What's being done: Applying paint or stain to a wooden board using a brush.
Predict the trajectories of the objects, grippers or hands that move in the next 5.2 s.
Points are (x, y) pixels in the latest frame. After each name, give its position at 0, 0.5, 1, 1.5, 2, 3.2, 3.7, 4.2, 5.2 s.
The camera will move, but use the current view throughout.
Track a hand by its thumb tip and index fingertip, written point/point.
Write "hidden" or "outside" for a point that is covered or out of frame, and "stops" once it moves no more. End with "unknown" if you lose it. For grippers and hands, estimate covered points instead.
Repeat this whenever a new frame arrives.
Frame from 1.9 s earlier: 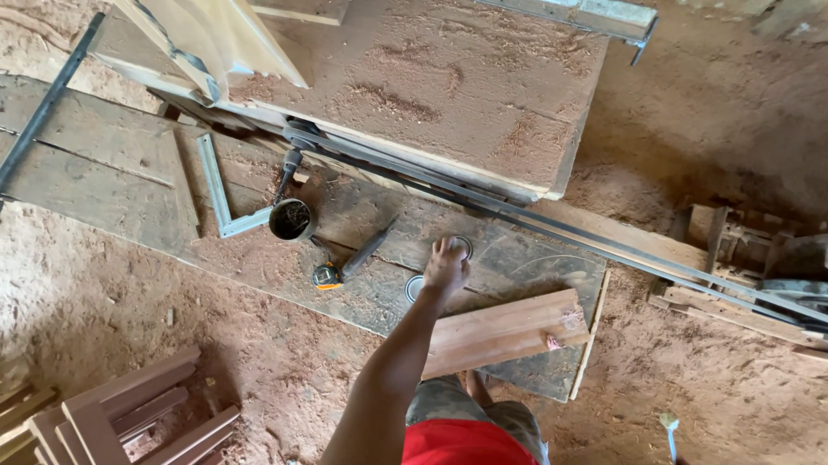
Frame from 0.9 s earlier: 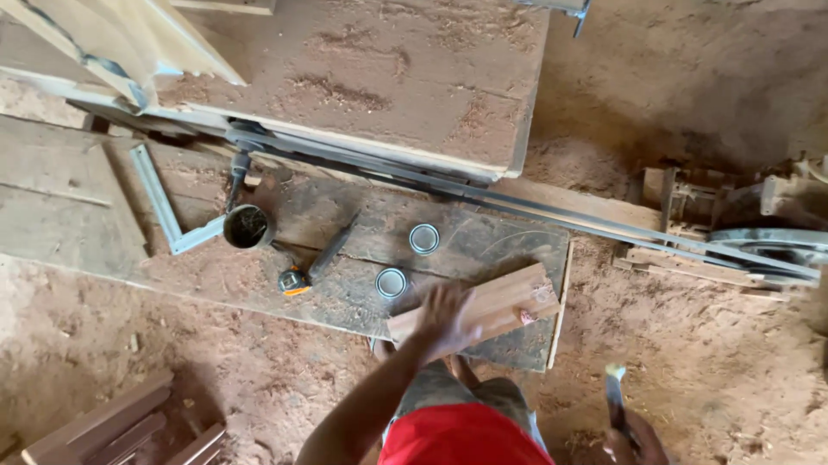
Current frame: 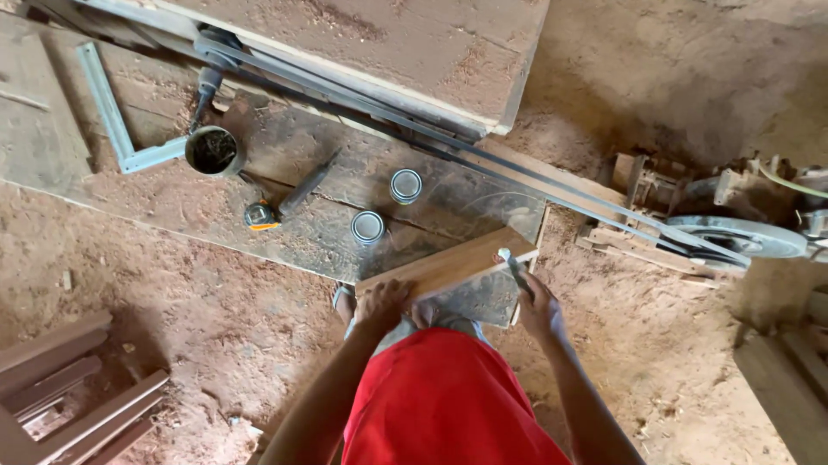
left hand: (395, 297)/(407, 283) (406, 303)/(409, 286) (410, 305)/(409, 294) (405, 306)/(403, 293) (402, 306)/(399, 299) (398, 304)/(402, 294) (403, 305)/(400, 297) (401, 305)/(406, 288) (396, 308)/(401, 296)
right hand: (521, 292)/(519, 268) (520, 298)/(515, 280) (539, 294)/(528, 274) (522, 299)/(516, 278) (526, 307)/(516, 293) (513, 306)/(509, 289) (528, 309)/(526, 285) (520, 296)/(526, 273) (510, 295)/(506, 272)

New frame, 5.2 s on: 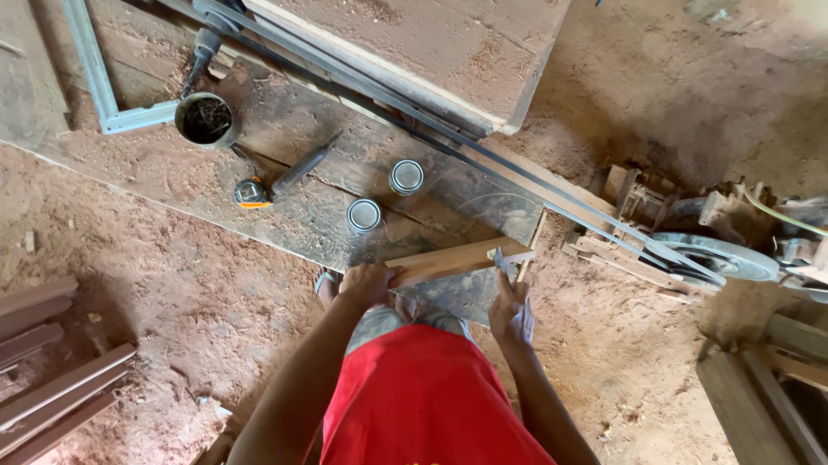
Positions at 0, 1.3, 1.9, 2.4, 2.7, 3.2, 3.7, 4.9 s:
long thin metal applicator blade: (507, 274) (509, 279) (522, 289) (511, 295) (509, 292) (500, 293) (509, 293) (499, 292)
left hand: (387, 293)/(392, 281) (389, 293)/(389, 280) (393, 301)/(407, 279) (384, 316)/(396, 285) (378, 316)/(393, 282) (382, 315)/(392, 281) (385, 318)/(391, 281) (378, 308)/(384, 293)
right hand: (502, 288)/(500, 265) (507, 289)/(511, 269) (524, 298)/(524, 283) (510, 301)/(511, 283) (508, 300)/(508, 284) (499, 298)/(498, 281) (504, 296)/(499, 278) (495, 302)/(492, 290)

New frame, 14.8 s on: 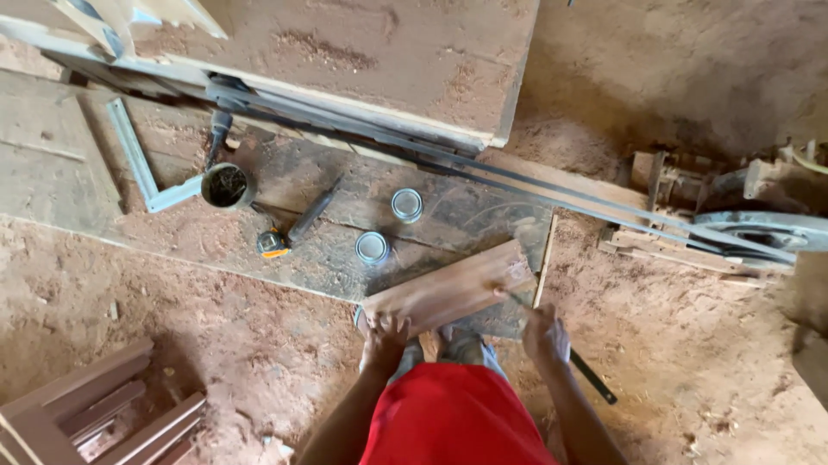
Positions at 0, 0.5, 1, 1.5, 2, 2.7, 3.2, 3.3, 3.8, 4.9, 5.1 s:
long thin metal applicator blade: (529, 311) (520, 305) (521, 310) (525, 304) (528, 297) (526, 307) (516, 306) (524, 308) (521, 299) (511, 309) (523, 306)

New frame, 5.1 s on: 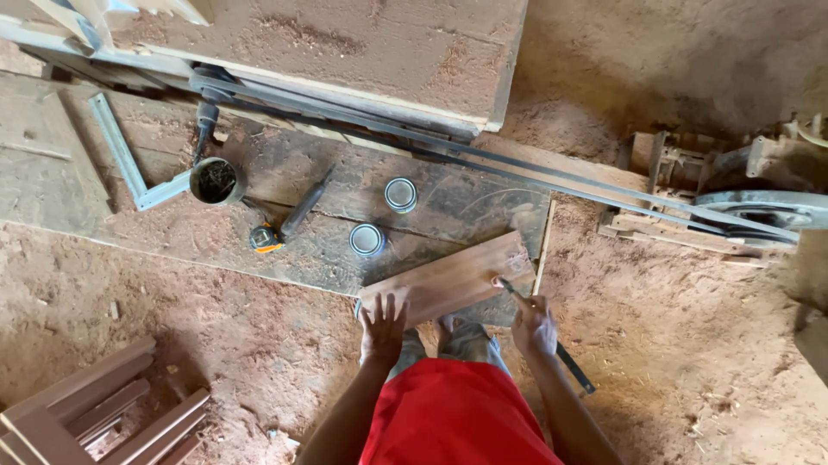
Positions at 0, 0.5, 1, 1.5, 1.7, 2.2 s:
long thin metal applicator blade: (523, 301) (525, 297) (518, 303) (528, 315) (527, 299) (567, 372)
left hand: (398, 318)/(404, 298) (397, 312)/(408, 295) (393, 329)/(407, 293) (390, 340)/(404, 294) (387, 331)/(402, 295) (406, 318)/(413, 288)
right hand: (522, 312)/(514, 291) (525, 311)/(517, 296) (519, 315)/(514, 294) (528, 329)/(523, 308) (524, 308)/(523, 292) (568, 379)/(569, 378)

